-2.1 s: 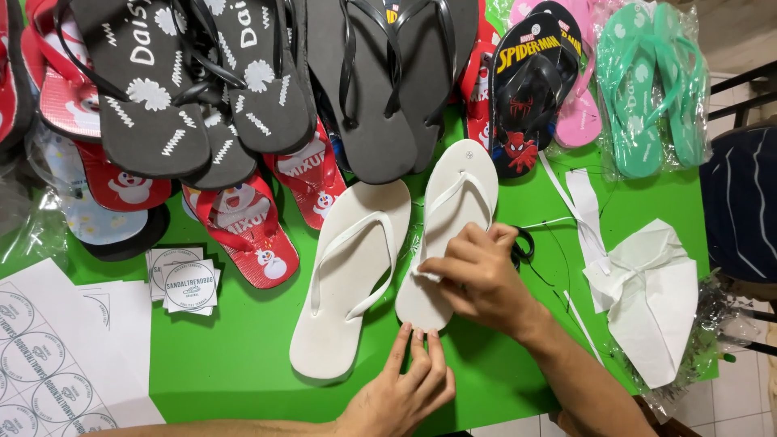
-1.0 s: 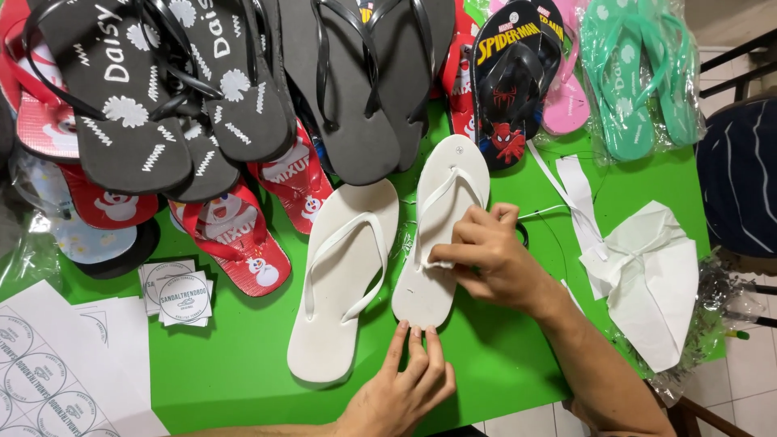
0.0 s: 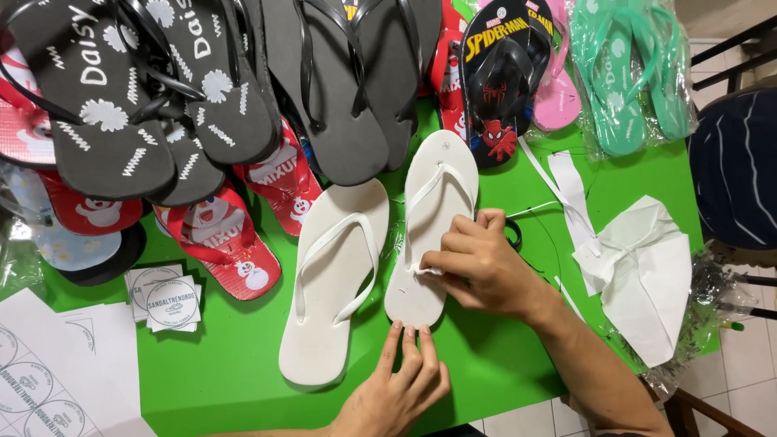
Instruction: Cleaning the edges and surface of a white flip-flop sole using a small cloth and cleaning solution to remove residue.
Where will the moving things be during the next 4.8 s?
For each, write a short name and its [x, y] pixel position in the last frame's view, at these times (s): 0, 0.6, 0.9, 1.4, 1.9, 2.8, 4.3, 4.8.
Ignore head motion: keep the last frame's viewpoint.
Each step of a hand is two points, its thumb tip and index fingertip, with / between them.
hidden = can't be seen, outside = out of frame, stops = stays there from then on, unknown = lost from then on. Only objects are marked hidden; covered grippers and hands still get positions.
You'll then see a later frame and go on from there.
white flip-flop (right foot): [432, 228] [432, 227] [432, 229] [429, 224] [427, 226] [427, 224] [431, 232] [527, 194]
small crumpled white cloth wad: [426, 271] [425, 289] [425, 297] [424, 314] [435, 251] [413, 313] [490, 202] [612, 221]
right hand: [428, 267]/[427, 266] [424, 291]/[424, 288] [427, 299]/[425, 297] [430, 311]/[421, 311] [425, 256]/[430, 251] [411, 317]/[409, 312] [454, 213]/[481, 190] [560, 210]/[594, 212]

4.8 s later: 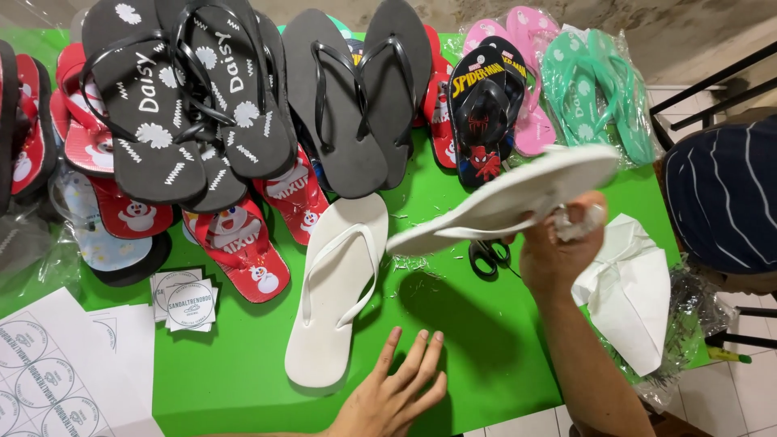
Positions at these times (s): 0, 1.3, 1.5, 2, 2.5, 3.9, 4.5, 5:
white flip-flop (right foot): [504, 202] [428, 271] [425, 284] [431, 246] [452, 221] [470, 240] [478, 243] [479, 237]
white flip-flop (left foot): [336, 290] [336, 290] [336, 290] [336, 290] [336, 290] [336, 290] [362, 306] [371, 308]
small crumpled white cloth wad: [575, 221] [493, 222] [488, 230] [505, 220] [535, 211] [538, 195] [505, 208] [390, 290]
left hand: [419, 399]/[440, 373] [458, 390]/[455, 333] [460, 355]/[459, 275] [461, 374]/[495, 316] [460, 370]/[497, 313] [385, 362]/[354, 311] [384, 394]/[320, 339] [403, 390]/[325, 327]
right hand: [532, 213]/[561, 215] [459, 243]/[482, 228] [457, 253]/[473, 238] [473, 230]/[495, 224] [498, 214]/[525, 216] [502, 205]/[524, 200] [503, 214]/[502, 212] [392, 298]/[386, 279]

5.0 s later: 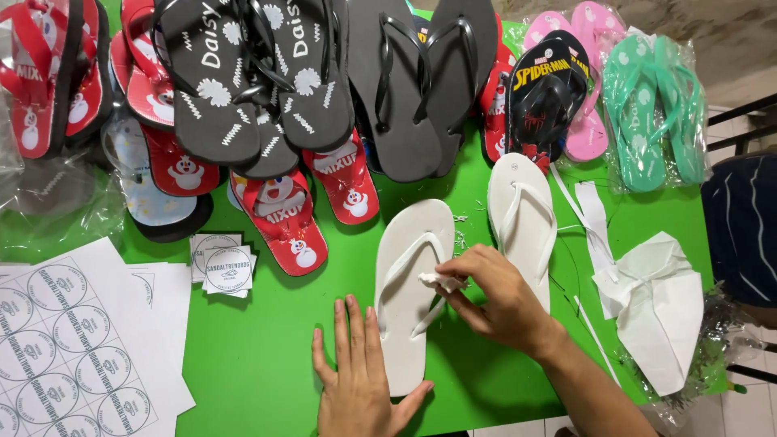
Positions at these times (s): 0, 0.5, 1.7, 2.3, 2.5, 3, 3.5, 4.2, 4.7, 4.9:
white flip-flop (left foot): [409, 296] [421, 300] [422, 293] stops
small crumpled white cloth wad: [441, 282] [433, 259] [416, 306] [435, 249] [396, 328] [418, 283] [419, 283] [417, 269] [418, 274] [409, 291]
left hand: [433, 380]/[368, 310] [432, 386]/[375, 319] [436, 382]/[376, 323] [435, 376]/[374, 321] [432, 379]/[373, 324] [435, 380]/[373, 321] [435, 378]/[374, 318] [432, 374]/[377, 315] [425, 376]/[385, 315] [425, 377]/[386, 316]
right hand: [440, 289]/[440, 270] [442, 268]/[440, 261] [417, 301]/[417, 298] [435, 245]/[437, 242] [406, 320]/[402, 325] [425, 288]/[422, 262] [435, 284]/[423, 273] [421, 272]/[423, 259] [425, 275]/[426, 265] [413, 294]/[413, 276]

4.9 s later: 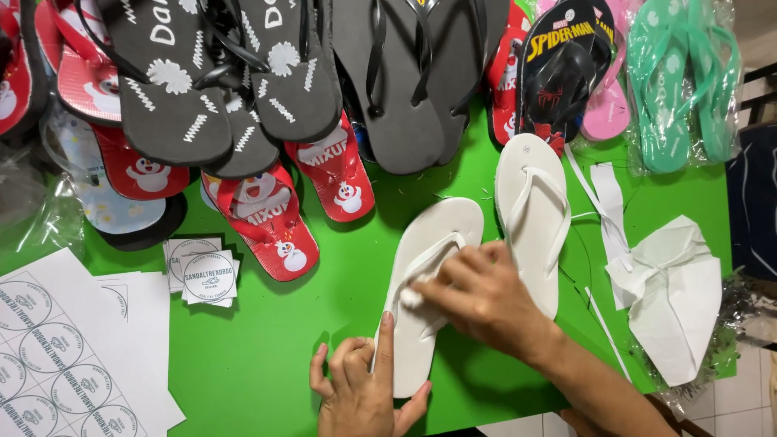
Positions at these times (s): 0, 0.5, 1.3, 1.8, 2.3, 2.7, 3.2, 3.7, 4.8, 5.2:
small crumpled white cloth wad: [410, 297] [422, 256] [422, 276] [407, 326] [436, 272] [446, 265] [420, 316] [416, 330] [397, 328] [410, 326]
left hand: [429, 380]/[386, 320] [427, 380]/[382, 321] [437, 381]/[381, 320] [436, 381]/[380, 320] [436, 380]/[383, 320] [437, 382]/[383, 320] [436, 382]/[380, 318] [437, 385]/[378, 321] [432, 381]/[361, 334] [434, 381]/[366, 335]
right hand: [414, 301]/[415, 282] [426, 265]/[437, 256] [426, 281]/[429, 272] [421, 321]/[412, 321] [440, 274]/[442, 261] [459, 258]/[447, 255] [434, 307]/[423, 308] [428, 315]/[419, 323] [415, 324]/[401, 316] [425, 313]/[414, 321]

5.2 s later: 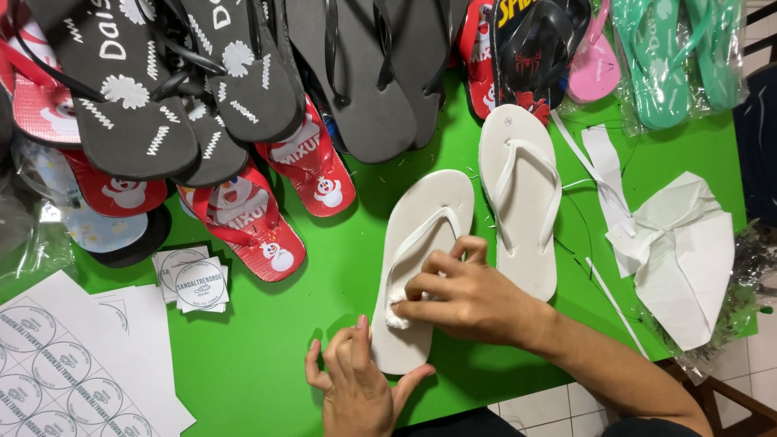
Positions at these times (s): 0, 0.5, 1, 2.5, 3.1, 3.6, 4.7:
small crumpled white cloth wad: [397, 314] [403, 375] [400, 332] [398, 313] [399, 344] [415, 348] [428, 238]
left hand: [434, 366]/[359, 326] [416, 361]/[363, 324] [431, 368]/[362, 327] [434, 369]/[367, 335] [431, 367]/[372, 334] [431, 372]/[370, 335] [431, 360]/[374, 338]
right hand: [411, 300]/[401, 309] [409, 351]/[408, 373] [411, 318]/[404, 329] [409, 303]/[397, 303] [409, 332]/[399, 337] [421, 351]/[414, 348] [433, 236]/[428, 231]

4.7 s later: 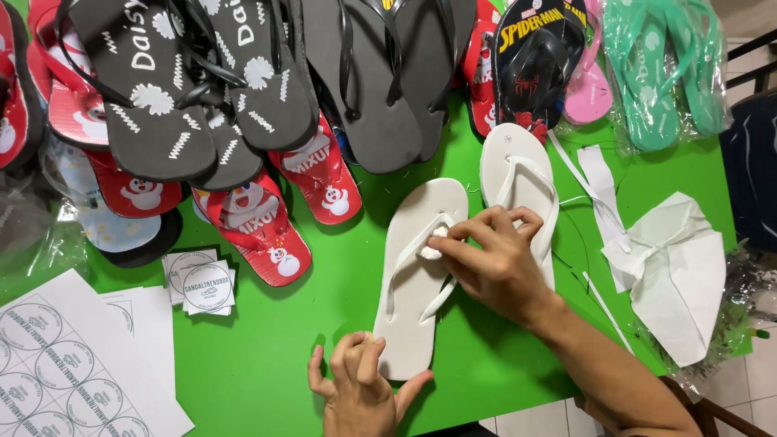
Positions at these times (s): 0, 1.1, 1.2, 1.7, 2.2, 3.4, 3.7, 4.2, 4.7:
white flip-flop (left foot): [419, 278] [417, 280] [419, 281] [422, 283] [421, 284] [387, 288] [398, 293] [416, 298] [422, 303]
small crumpled white cloth wad: [432, 248] [405, 277] [399, 312] [435, 249] [413, 294] [497, 238] [482, 234] [450, 249] [455, 241]
left hand: [431, 371]/[377, 347] [428, 365]/[380, 349] [428, 365]/[380, 346] [427, 371]/[382, 349] [423, 368]/[375, 350] [370, 375]/[329, 342] [375, 378]/[334, 335] [433, 361]/[380, 309] [411, 361]/[408, 322]
right hand: [437, 246]/[432, 241] [411, 287]/[407, 267] [408, 314]/[398, 308] [437, 254]/[438, 245] [422, 301]/[414, 290] [501, 241]/[498, 239] [485, 241]/[482, 237] [460, 257]/[451, 249] [461, 250]/[457, 241]

